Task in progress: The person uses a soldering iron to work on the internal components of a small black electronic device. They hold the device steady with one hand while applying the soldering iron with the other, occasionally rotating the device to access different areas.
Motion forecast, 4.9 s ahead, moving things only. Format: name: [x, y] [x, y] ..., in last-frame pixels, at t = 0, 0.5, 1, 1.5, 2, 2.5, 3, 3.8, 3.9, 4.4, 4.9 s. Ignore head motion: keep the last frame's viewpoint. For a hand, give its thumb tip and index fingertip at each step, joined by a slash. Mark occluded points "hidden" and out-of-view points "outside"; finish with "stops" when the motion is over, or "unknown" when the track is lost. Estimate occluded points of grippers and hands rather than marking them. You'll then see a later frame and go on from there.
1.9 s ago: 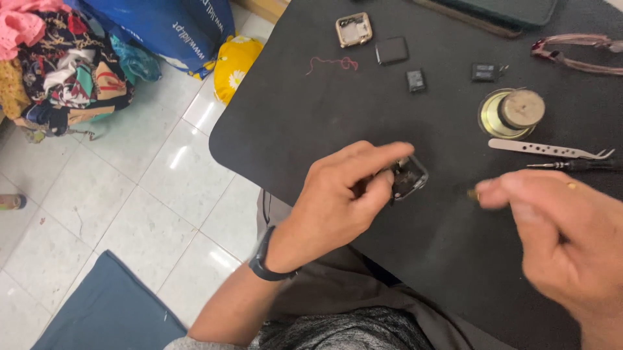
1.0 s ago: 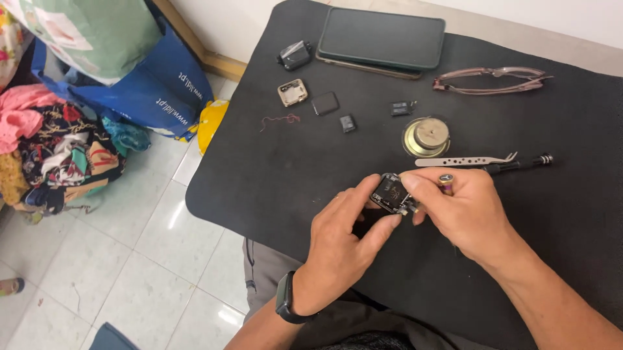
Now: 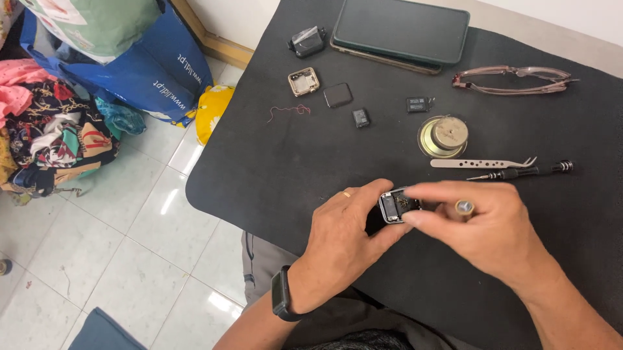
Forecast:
opened black smartwatch body: [399, 205] [397, 204] [397, 203] [388, 214] stops
gold and purple pen-shaped tool: [460, 210] [464, 210] [467, 212] [500, 194] [503, 189] [484, 190] [478, 177] [495, 215] [469, 215] [460, 207] [459, 212]
left hand: [408, 221]/[390, 191] [406, 215]/[387, 191] [399, 212]/[390, 187] [394, 230]/[377, 198] [397, 233]/[383, 198] [396, 230]/[384, 194] [392, 233]/[383, 193] [394, 233]/[375, 199] stops
right hand: [411, 215]/[409, 193] [415, 211]/[418, 203] [414, 211]/[419, 206] [495, 164]/[470, 140] [468, 170]/[500, 140] [459, 168]/[479, 155] [463, 159]/[478, 142] [480, 204]/[480, 215] [462, 210]/[487, 188] [450, 196]/[466, 174] [444, 190]/[455, 191]

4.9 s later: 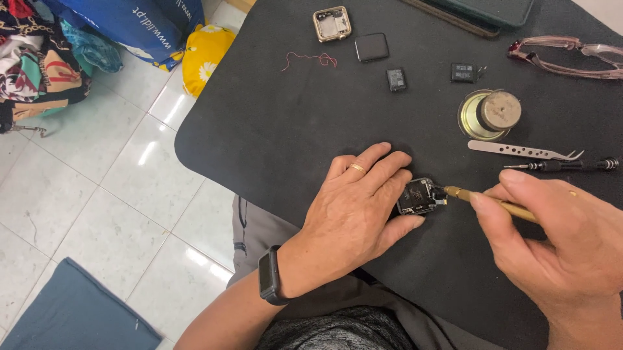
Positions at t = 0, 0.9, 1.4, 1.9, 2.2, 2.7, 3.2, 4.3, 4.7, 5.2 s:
gold and purple pen-shaped tool: [504, 207] [504, 205] [504, 207] [504, 211] [505, 209] [511, 214] [512, 216] [510, 217] [517, 218] [515, 208]
left hand: [422, 219]/[406, 177] [428, 215]/[405, 178] [417, 219]/[404, 180] [423, 217]/[406, 187] [430, 226]/[409, 184] [423, 216]/[412, 186] [423, 217]/[417, 189] [410, 210]/[417, 183] stops
right hand: [489, 179]/[506, 182] [488, 176]/[505, 177] [491, 178]/[504, 189] [489, 186]/[507, 193] [487, 180]/[511, 178] [496, 190]/[513, 201] [496, 189]/[516, 180] [499, 191]/[510, 219] [506, 200]/[537, 180] [502, 183]/[524, 169]

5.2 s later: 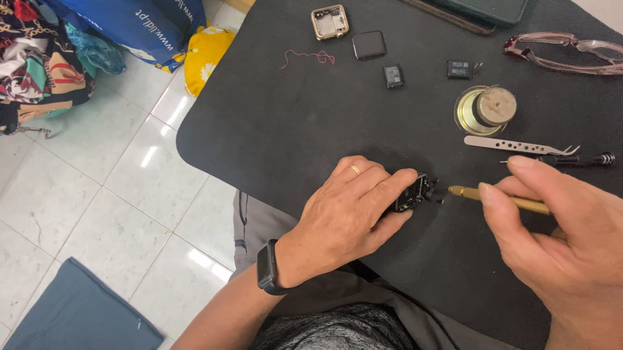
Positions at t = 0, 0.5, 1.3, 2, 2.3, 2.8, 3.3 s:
opened black smartwatch body: [411, 192] [410, 192] [412, 190] [416, 193] [416, 192] [415, 192] [425, 195]
gold and purple pen-shaped tool: [511, 201] [505, 207] [523, 211] [516, 209] [508, 211] [501, 203] [512, 215]
left hand: [410, 203]/[412, 177] [409, 202]/[411, 176] [411, 202]/[411, 175] [422, 208]/[410, 178] [418, 205]/[414, 175] [418, 204]/[413, 174] [408, 196]/[427, 185]
right hand: [498, 176]/[519, 162] [487, 180]/[502, 173] [512, 184]/[532, 171] [500, 183]/[519, 173] [488, 183]/[501, 173] [485, 182]/[506, 171] [503, 189]/[518, 180]

